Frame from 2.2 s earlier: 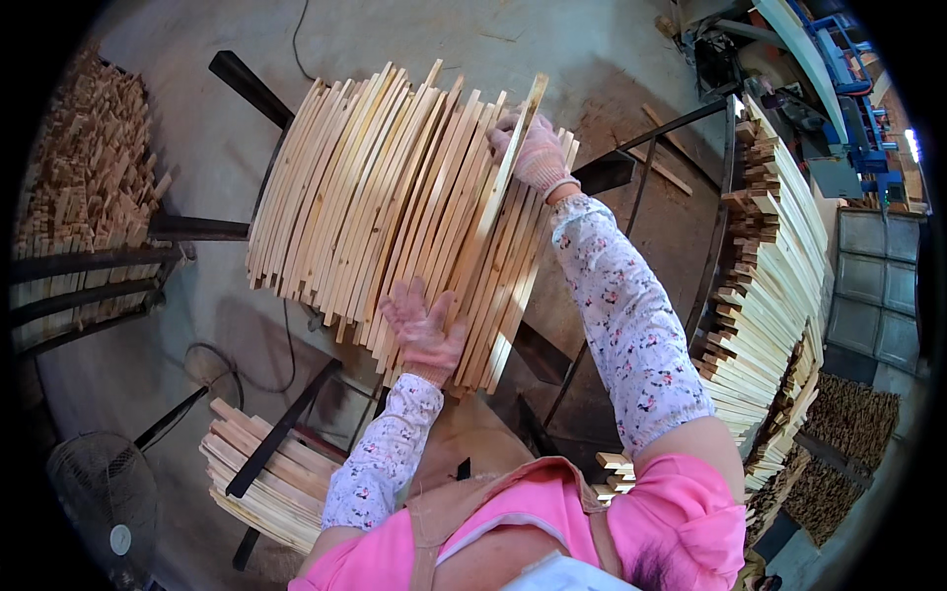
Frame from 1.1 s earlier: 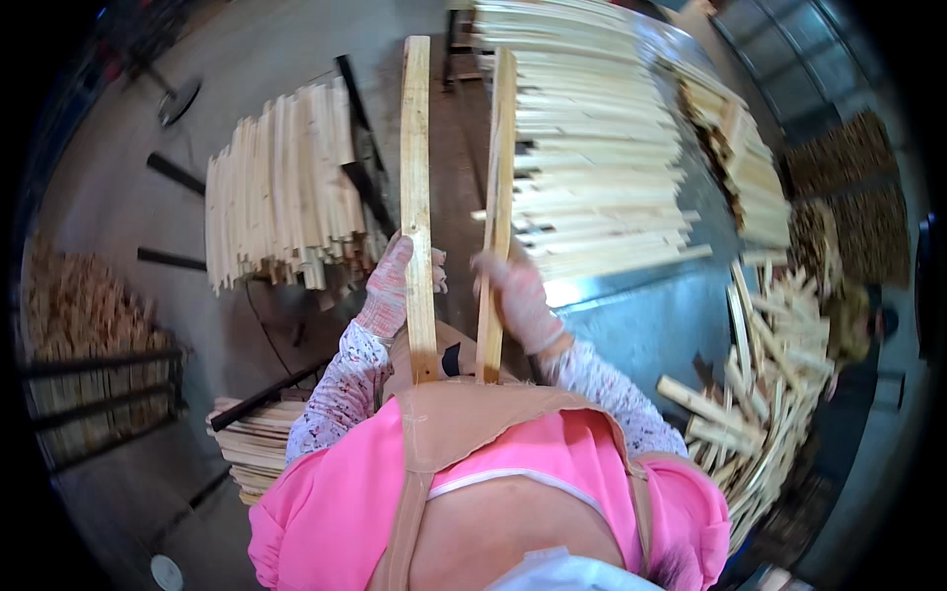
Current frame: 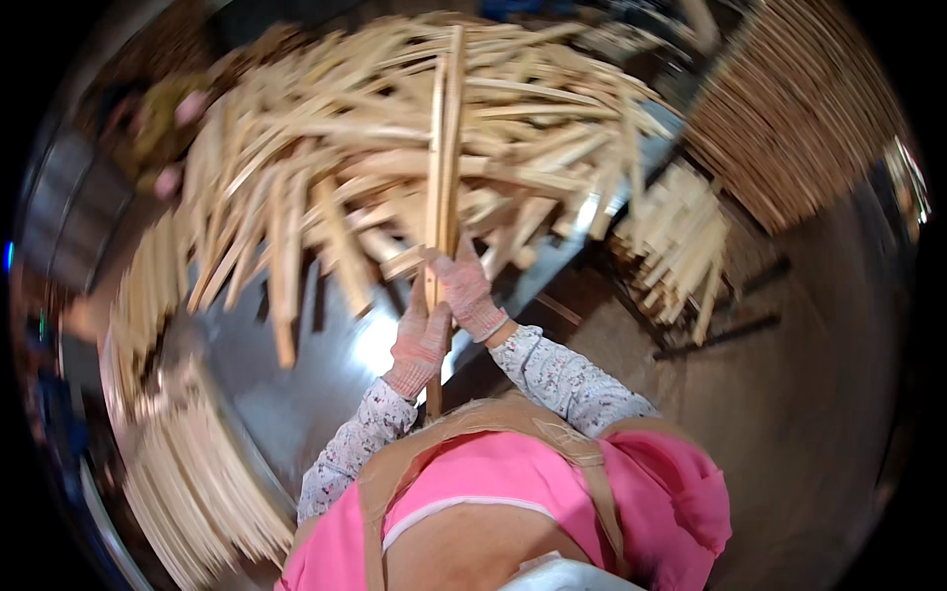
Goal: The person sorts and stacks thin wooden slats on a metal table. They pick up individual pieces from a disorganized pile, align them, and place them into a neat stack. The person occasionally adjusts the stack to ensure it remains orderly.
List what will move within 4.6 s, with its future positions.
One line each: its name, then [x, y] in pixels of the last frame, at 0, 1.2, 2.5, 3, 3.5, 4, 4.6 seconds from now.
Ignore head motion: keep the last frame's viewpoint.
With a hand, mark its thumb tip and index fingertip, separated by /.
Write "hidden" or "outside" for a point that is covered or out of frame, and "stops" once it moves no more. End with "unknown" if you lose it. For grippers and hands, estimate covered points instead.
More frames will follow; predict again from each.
long knotted wooden slat: [438, 222] [609, 177] hidden hidden hidden hidden hidden
long pale wooden slat: [451, 199] [614, 169] hidden hidden hidden hidden hidden
small bundle of wooden slats: hidden hidden [507, 178] [291, 342] [289, 392] [265, 462] [253, 453]
left hand: [443, 300]/[426, 270] [632, 238]/[620, 212] [514, 280]/[498, 262] [354, 403]/[348, 394] [332, 428]/[347, 435] [229, 530]/[223, 538] [219, 456]/[210, 455]
right hand: [425, 253]/[443, 220] [639, 228]/[652, 224] [516, 251]/[527, 210] [354, 395]/[343, 358] [308, 414]/[300, 379] [270, 477]/[256, 441] [315, 316]/[324, 320]

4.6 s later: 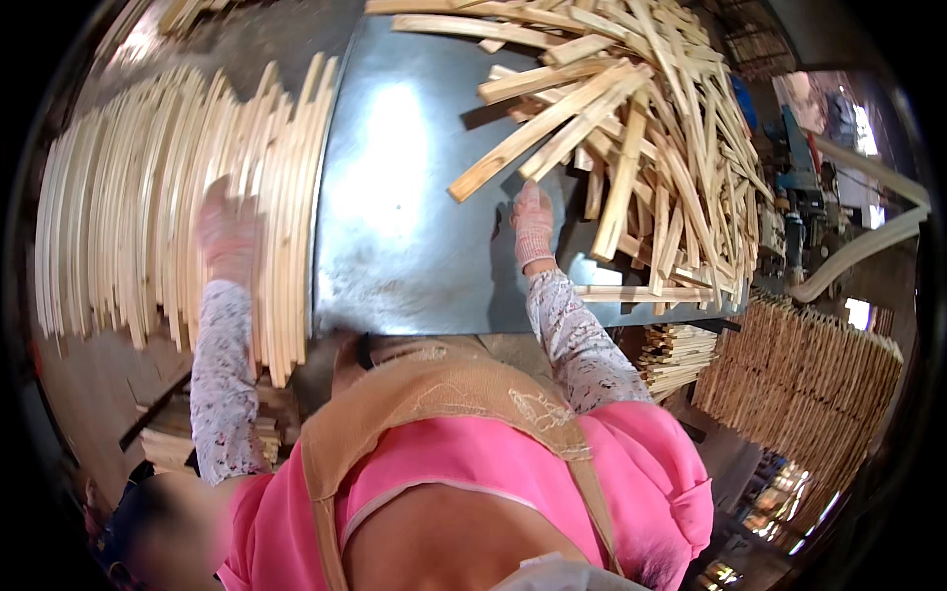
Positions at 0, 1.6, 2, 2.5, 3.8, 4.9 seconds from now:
orange-tinted wooden slat: [540, 129] [346, 184] hidden hidden hidden hidden
pale wooden slat: [584, 121] [379, 171] [322, 191] [320, 197] hidden hidden
wide yellowish wooden slat: [621, 177] [621, 177] [621, 177] [606, 169] [273, 208] [128, 209]
thin pale wooden slat: hidden [567, 113] [567, 113] [567, 113] [461, 133] [343, 206]
left hand: [251, 194]/[232, 178] [351, 302]/[318, 277] [152, 265]/[135, 261] [334, 201]/[332, 173] [295, 319]/[263, 319] [130, 267]/[123, 263]
right hand: [525, 181]/[516, 185] [371, 247]/[375, 243] [336, 299]/[346, 266] [568, 215]/[592, 207] [435, 122]/[437, 113] [341, 256]/[360, 216]

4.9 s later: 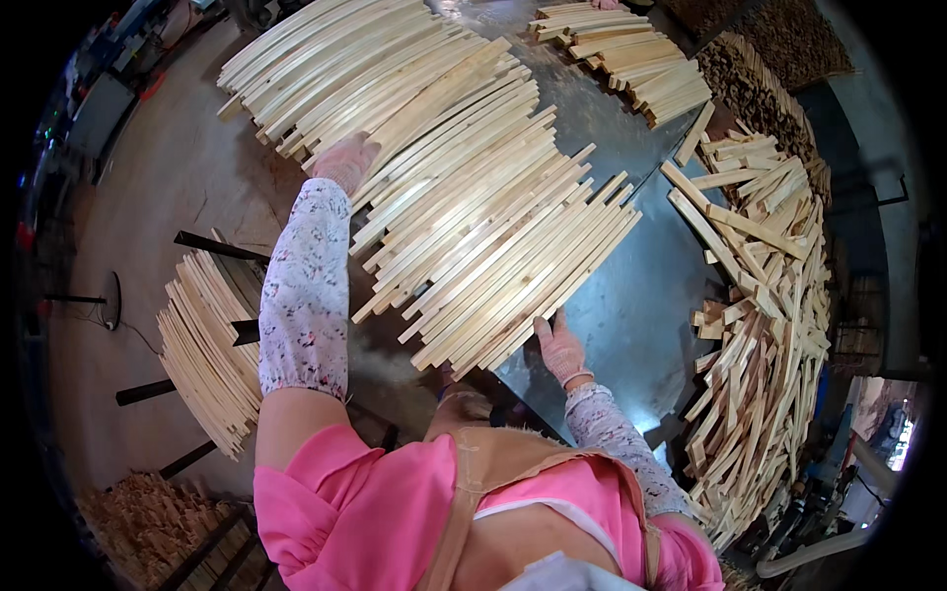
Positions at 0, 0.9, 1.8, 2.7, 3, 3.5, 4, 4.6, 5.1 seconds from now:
wide yellowish wooden slat: [419, 109] [391, 115] [199, 322] hidden hidden hidden hidden hidden hidden
tan wooden slat: hidden hidden hidden hidden hidden [721, 363] [598, 337] [560, 283] [554, 281]
pinkish wooden slat: hidden hidden hidden hidden hidden hidden [727, 369] [624, 377] [559, 292]
left hand: [376, 147]/[364, 134] [357, 216]/[329, 191] [235, 336]/[217, 351] [237, 323]/[218, 329] [210, 258]/[223, 227] [657, 382]/[658, 362] [596, 361]/[577, 335] [523, 321]/[532, 288] [533, 334]/[536, 297]
right hand: [538, 319]/[564, 302] [538, 313]/[558, 299] [579, 321]/[586, 302] [531, 320]/[541, 330] [588, 389]/[600, 381] [690, 408]/[693, 414] [685, 406]/[693, 405] [613, 458]/[623, 454] [735, 265]/[752, 254]

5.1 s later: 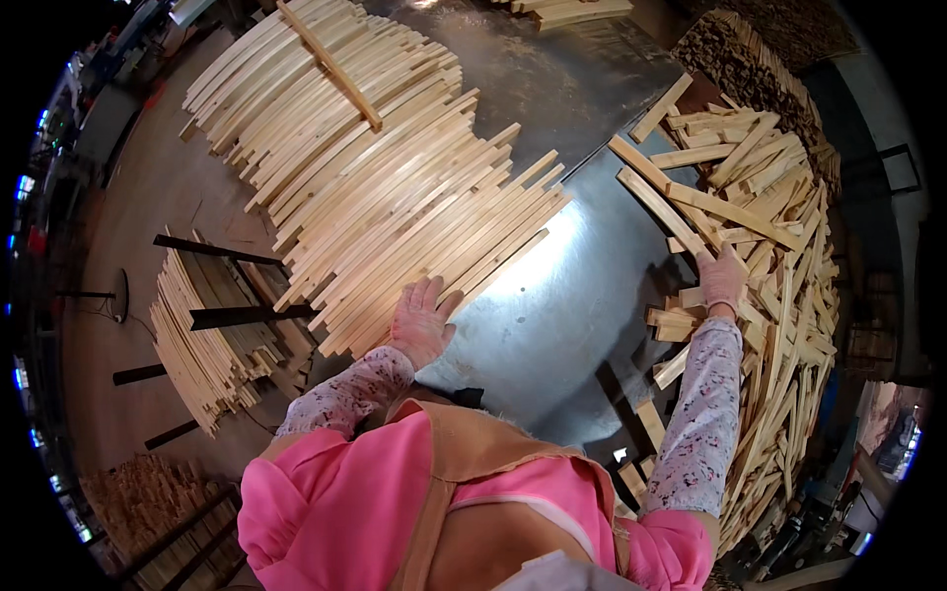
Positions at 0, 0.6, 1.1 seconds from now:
left hand: [451, 329]/[453, 290] [480, 304]/[483, 271] [688, 208]/[692, 191]
right hand: [702, 250]/[726, 237] [661, 232]/[685, 199] [657, 235]/[671, 218]

